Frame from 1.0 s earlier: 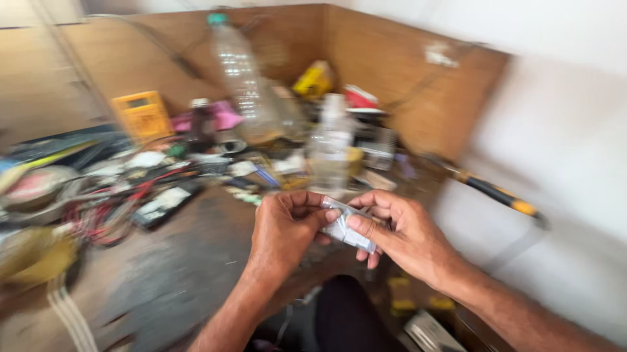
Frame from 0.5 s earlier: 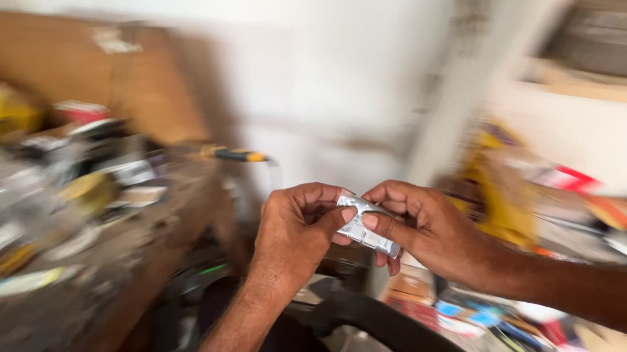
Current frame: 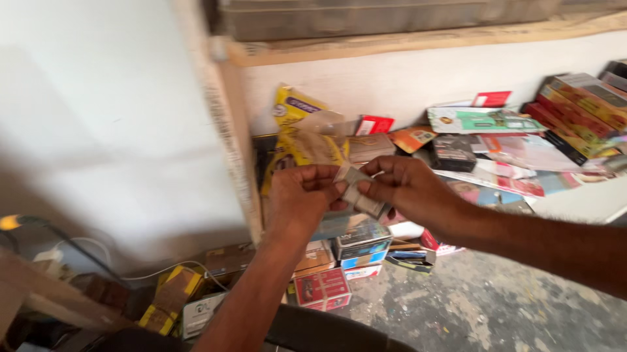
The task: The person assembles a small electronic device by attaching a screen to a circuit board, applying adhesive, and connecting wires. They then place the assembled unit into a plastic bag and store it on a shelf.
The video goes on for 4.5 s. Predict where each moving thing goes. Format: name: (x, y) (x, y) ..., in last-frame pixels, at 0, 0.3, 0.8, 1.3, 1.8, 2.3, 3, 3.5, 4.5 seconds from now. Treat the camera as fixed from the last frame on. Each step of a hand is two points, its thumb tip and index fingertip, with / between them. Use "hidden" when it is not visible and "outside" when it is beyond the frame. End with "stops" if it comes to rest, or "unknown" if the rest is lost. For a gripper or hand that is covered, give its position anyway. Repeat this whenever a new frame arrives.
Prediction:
small silvery plastic packet: (361, 192) (390, 155) (375, 133) (376, 137) hidden hidden hidden hidden hidden
left hand: (341, 186)/(341, 174) (366, 169)/(353, 151) (347, 174)/(343, 163) (332, 201)/(324, 172) (47, 264)/(22, 192) unknown
right hand: (364, 188)/(359, 183) (382, 143)/(377, 140) (371, 126)/(369, 117) (344, 183)/(358, 171) (98, 229)/(103, 199) unknown

